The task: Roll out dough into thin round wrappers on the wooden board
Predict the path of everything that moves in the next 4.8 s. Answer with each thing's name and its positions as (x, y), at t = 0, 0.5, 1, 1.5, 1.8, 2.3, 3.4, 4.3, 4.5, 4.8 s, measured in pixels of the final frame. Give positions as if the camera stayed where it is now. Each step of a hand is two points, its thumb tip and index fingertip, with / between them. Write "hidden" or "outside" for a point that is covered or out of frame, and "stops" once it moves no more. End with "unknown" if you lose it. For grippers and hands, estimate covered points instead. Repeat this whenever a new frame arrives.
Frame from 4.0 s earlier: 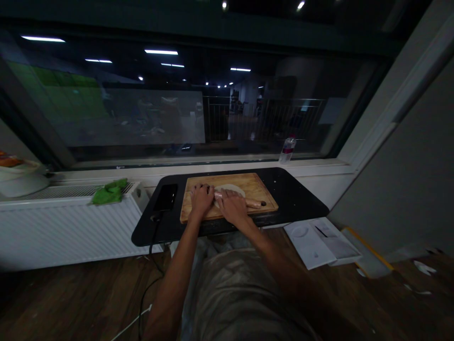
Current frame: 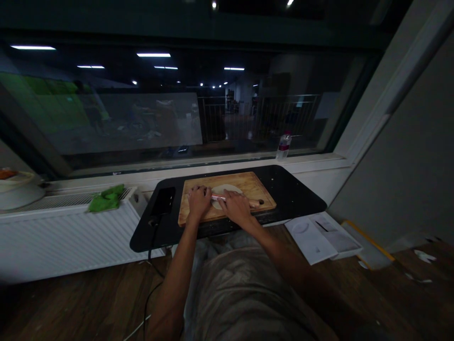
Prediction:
right hand: (219, 197)/(224, 191) (218, 187)/(224, 189) (218, 191)/(224, 193) (215, 199)/(223, 195) (219, 187)/(224, 190) (220, 185)/(226, 188) (224, 181)/(224, 184) (223, 195)/(226, 188) (223, 188)/(227, 184) (223, 180)/(226, 177)

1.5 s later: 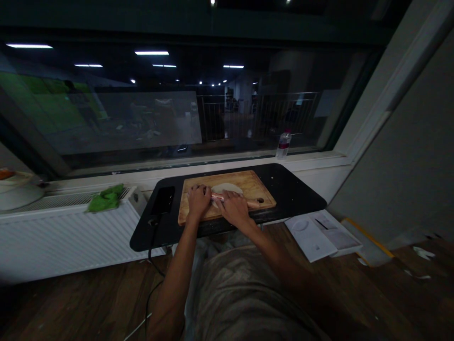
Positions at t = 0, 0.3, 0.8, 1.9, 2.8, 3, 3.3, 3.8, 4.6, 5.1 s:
wooden rolling pin with red and white label: (224, 199) (224, 193) (224, 193) (224, 190) (224, 197) (224, 194) (224, 190) (222, 187) (224, 199) (224, 194)
right hand: (215, 198)/(223, 194) (219, 186)/(224, 189) (220, 184)/(225, 187) (224, 180)/(224, 184) (223, 194)/(226, 187) (223, 187)/(227, 183) (222, 179)/(226, 176) (221, 177)/(220, 174) (220, 202)/(223, 189) (220, 188)/(224, 189)

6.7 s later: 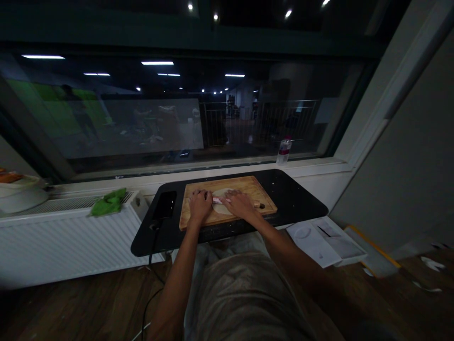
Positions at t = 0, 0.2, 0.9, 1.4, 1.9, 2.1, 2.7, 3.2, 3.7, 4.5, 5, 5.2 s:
right hand: (220, 198)/(225, 197) (216, 197)/(221, 194) (211, 210)/(220, 198) (216, 196)/(220, 195) (213, 204)/(218, 198) (212, 207)/(218, 200) (213, 195)/(214, 196) (217, 188)/(216, 191) (233, 186)/(230, 188) (235, 182)/(235, 185) (235, 192)/(234, 192) (240, 189)/(239, 191)

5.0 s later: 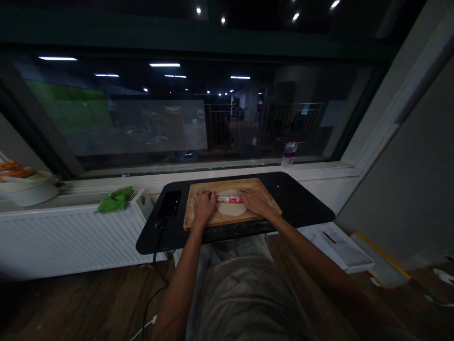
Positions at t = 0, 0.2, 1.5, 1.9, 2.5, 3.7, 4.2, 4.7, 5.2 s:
wooden rolling pin with red and white label: (230, 199) (230, 199) (230, 208) (232, 206) (231, 204) (232, 206) (231, 212) stops
left hand: (213, 192)/(213, 196) (211, 192)/(213, 196) (206, 209)/(211, 206) (205, 205)/(210, 203) (206, 198)/(210, 193) (211, 204)/(212, 200) (211, 206)/(212, 207) (210, 209)/(212, 207) (210, 211)/(212, 209)
right hand: (239, 194)/(237, 193) (244, 190)/(243, 192) (254, 202)/(248, 201) (254, 199)/(247, 200) (254, 194)/(251, 198) (254, 196)/(251, 198) (258, 210)/(253, 203) (258, 213)/(253, 205) (259, 216)/(254, 205)

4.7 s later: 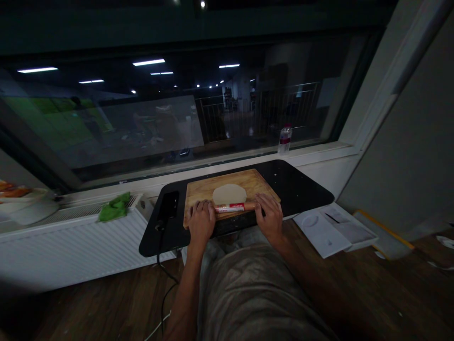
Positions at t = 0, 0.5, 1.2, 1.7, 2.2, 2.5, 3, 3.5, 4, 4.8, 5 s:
right hand: (257, 204)/(252, 196) (259, 206)/(253, 196) (258, 205)/(252, 196) (250, 190)/(246, 186) (246, 185)/(244, 187) (250, 189)/(247, 188) (251, 193)/(250, 188) (246, 183)/(245, 186) (254, 195)/(251, 190) (249, 186)/(248, 188) (252, 190)/(250, 191)

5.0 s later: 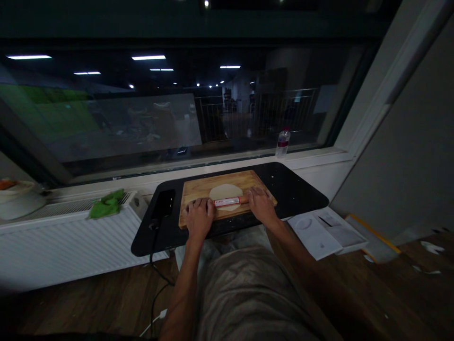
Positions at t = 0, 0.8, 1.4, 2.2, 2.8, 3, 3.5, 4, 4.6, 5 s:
left hand: (210, 201)/(209, 202) (211, 201)/(207, 197) (211, 201)/(209, 197) (209, 200)/(197, 194) (209, 201)/(202, 194) (208, 200)/(203, 193) (209, 201)/(203, 194) (206, 200)/(203, 195) (204, 203)/(205, 197) (205, 205)/(206, 199)

